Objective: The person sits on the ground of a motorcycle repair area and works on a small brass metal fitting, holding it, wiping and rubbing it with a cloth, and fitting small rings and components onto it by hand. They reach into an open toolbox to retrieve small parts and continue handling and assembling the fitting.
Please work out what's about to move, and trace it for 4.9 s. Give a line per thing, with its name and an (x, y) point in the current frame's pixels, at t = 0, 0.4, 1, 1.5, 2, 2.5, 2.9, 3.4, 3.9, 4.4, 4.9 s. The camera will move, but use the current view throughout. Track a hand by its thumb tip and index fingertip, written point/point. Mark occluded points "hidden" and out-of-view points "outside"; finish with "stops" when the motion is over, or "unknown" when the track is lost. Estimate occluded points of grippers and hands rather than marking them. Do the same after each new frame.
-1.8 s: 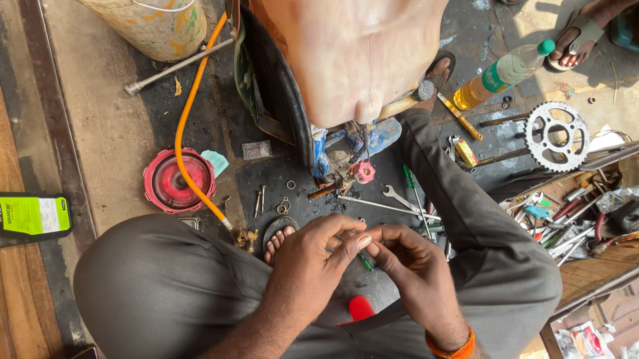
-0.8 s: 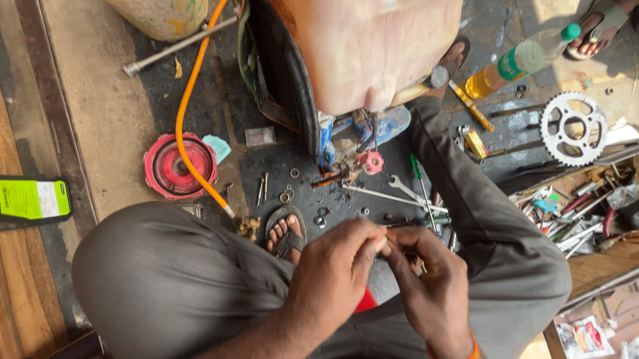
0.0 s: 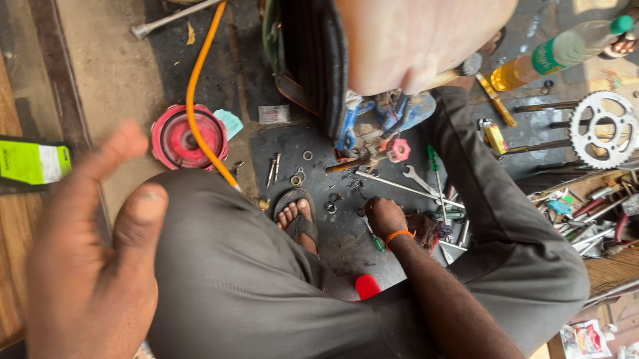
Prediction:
brass fitting with flange: (262, 204) (262, 204) (262, 204) (257, 204) (262, 206) (246, 198) hidden hidden hidden (191, 87) (365, 200)
thin metal ring: (308, 156) (308, 156) (308, 156) (308, 156) (308, 156) (308, 156) (308, 156) hidden hidden hidden (393, 207)
black rubber ring: (333, 197) (333, 197) (333, 197) (333, 197) (333, 197) (340, 202) (346, 206) hidden hidden hidden hidden
left hand: (160, 190)/(130, 140) (156, 255)/(91, 203) (127, 229)/(130, 183) (271, 205)/(255, 179) (276, 203)/(266, 182) (239, 169)/(249, 169) (298, 149)/(298, 136) (303, 152)/(307, 139) (255, 148)/(256, 149) (242, 97)/(244, 99) (411, 213)/(403, 216)
right hand: (361, 200)/(361, 204) (422, 183)/(429, 170) (428, 179)/(447, 167) (375, 212)/(381, 195) (338, 207)/(338, 190) (324, 201)/(311, 187) (332, 201)/(329, 190) (333, 199)/(332, 189) (320, 199)/(322, 190) (331, 210)/(327, 199) (421, 206)/(403, 206)

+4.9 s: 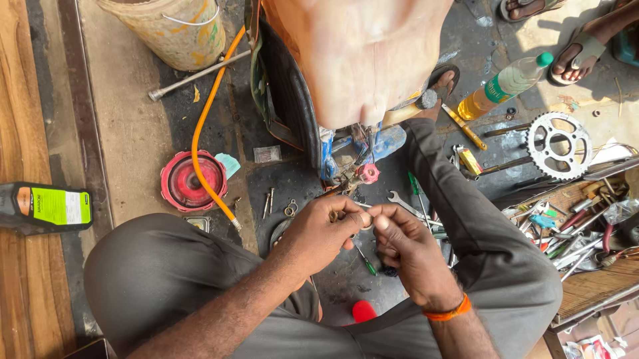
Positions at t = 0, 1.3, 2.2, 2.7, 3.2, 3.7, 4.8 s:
brass fitting with flange: (337, 215) (346, 214) (348, 218) (347, 226) (348, 227) (353, 235) (349, 222)
thin metal ring: (365, 221) hidden hidden hidden hidden (370, 207) hidden
left hand: (368, 218)/(365, 223) (341, 191)/(350, 200) (343, 189)/(351, 198) (344, 191)/(350, 201) (347, 193)/(353, 203) (357, 200)/(362, 211) (351, 188)/(351, 198)
right hand: (383, 216)/(370, 218) (343, 221)/(351, 208) (333, 243)/(338, 211) (338, 245)/(340, 211) (334, 245)/(339, 213) (376, 209)/(371, 199) (383, 210)/(370, 202)

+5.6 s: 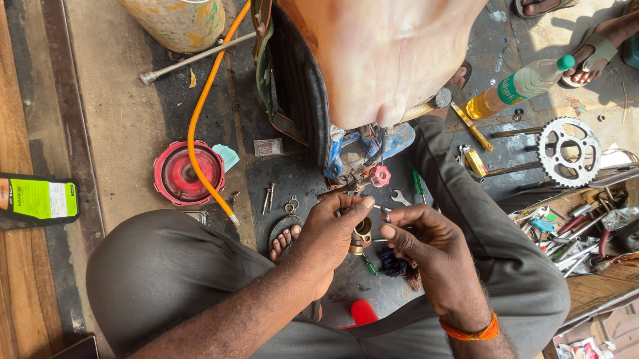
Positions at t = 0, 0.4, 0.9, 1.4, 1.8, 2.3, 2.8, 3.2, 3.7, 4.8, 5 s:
brass fitting with flange: (360, 235) (354, 239) (355, 235) (355, 218) (358, 230) (360, 231) (358, 232) (357, 222) (346, 209) (270, 156) (297, 168)
left hand: (368, 200)/(366, 210) (365, 196)/(364, 204) (370, 200)/(367, 204) (382, 215)/(370, 206) (371, 204)/(362, 203) (369, 197)/(366, 204) (363, 196)/(366, 205) (371, 202)/(362, 195) (370, 203)/(359, 184) (250, 129)/(270, 131) (280, 151)/(292, 144)
right hand: (388, 233)/(387, 223) (359, 235)/(364, 222) (365, 239)/(366, 223) (367, 230)/(371, 218) (387, 234)/(378, 218) (410, 224)/(401, 208) (367, 223)/(376, 208) (366, 220)/(372, 209) (365, 224)/(368, 212) (282, 199)/(284, 183) (332, 180)/(326, 171)

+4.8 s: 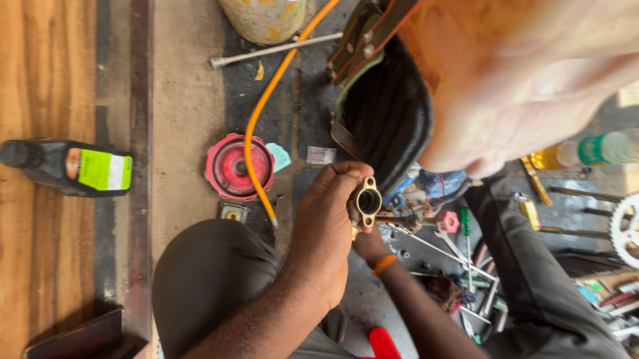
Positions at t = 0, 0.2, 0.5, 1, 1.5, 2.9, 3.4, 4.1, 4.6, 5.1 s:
brass fitting with flange: (366, 202) (388, 219) (417, 241) (408, 244) (416, 245) (437, 273) (371, 205) (365, 189) (408, 242) (425, 265)
flat gasket with two bolt holes: (337, 225) (337, 225) (337, 225) (337, 225) (337, 225) (337, 225) hidden hidden (419, 268) (460, 303)
left hand: (352, 171)/(369, 174) (374, 197)/(387, 191) (401, 217)/(415, 211) (399, 217)/(415, 213) (404, 218)/(418, 212) (453, 239)/(461, 244) (362, 173)/(371, 174) (352, 155)/(362, 156) (409, 210)/(411, 208) (431, 241)/(430, 239)
right hand: (336, 223)/(339, 205) (411, 231)/(403, 216) (428, 268)/(435, 251) (419, 274)/(416, 254) (385, 262)/(388, 255) (464, 255)/(429, 225) (370, 227)/(360, 214) (330, 194)/(337, 186) (443, 277)/(430, 272) (480, 332)/(485, 313)

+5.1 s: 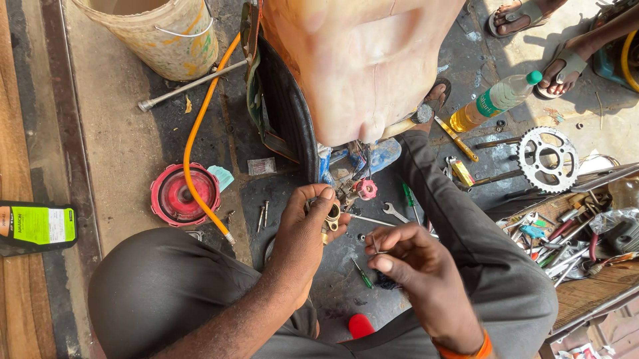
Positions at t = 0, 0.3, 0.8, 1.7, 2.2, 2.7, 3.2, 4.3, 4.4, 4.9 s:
brass fitting with flange: (330, 217) (326, 217) (333, 221) (347, 226) (353, 212) (335, 237) (351, 215) (340, 244) (339, 244) (383, 208)
flat gasket with two bolt holes: (377, 246) (375, 241) (363, 229) (357, 204) hidden hidden hidden hidden hidden hidden
left hand: (326, 194)/(333, 196) (322, 192)/(330, 194) (333, 198)/(339, 195) (343, 206)/(356, 191) (363, 216)/(358, 186) (321, 207)/(347, 218) (373, 212)/(363, 198) (353, 223)/(338, 199) (352, 223)/(337, 197) (331, 178)/(303, 157)
right hand: (379, 257)/(383, 241) (372, 264)/(393, 230) (361, 250)/(372, 215) (358, 222)/(365, 199) (340, 247)/(364, 195) (327, 271)/(359, 227) (345, 243)/(374, 214) (355, 252)/(355, 223) (347, 249)/(348, 222) (385, 207)/(392, 198)

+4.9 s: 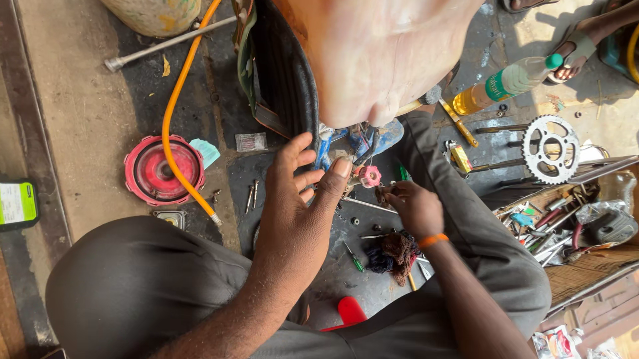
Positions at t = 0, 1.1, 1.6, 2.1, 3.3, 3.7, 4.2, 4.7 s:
small metal bushing: (354, 221) hidden (379, 240) (367, 230) (370, 281) stops
small dark metal nut: (376, 227) hidden hidden hidden (351, 236) (351, 241) stops
left hand: (344, 172)/(308, 141) (359, 209)/(349, 205) (367, 233)/(366, 230) (363, 235)/(351, 231) (346, 192)/(403, 211) (356, 203)/(405, 224) (357, 206)/(395, 219) (356, 202)/(398, 218)
right hand: (385, 194)/(392, 184) (374, 221)/(368, 213) (377, 250)/(384, 226) (367, 238)/(368, 212) (401, 266)/(401, 238) (374, 278)/(387, 250) (396, 250)/(386, 230) (378, 278)/(383, 252)

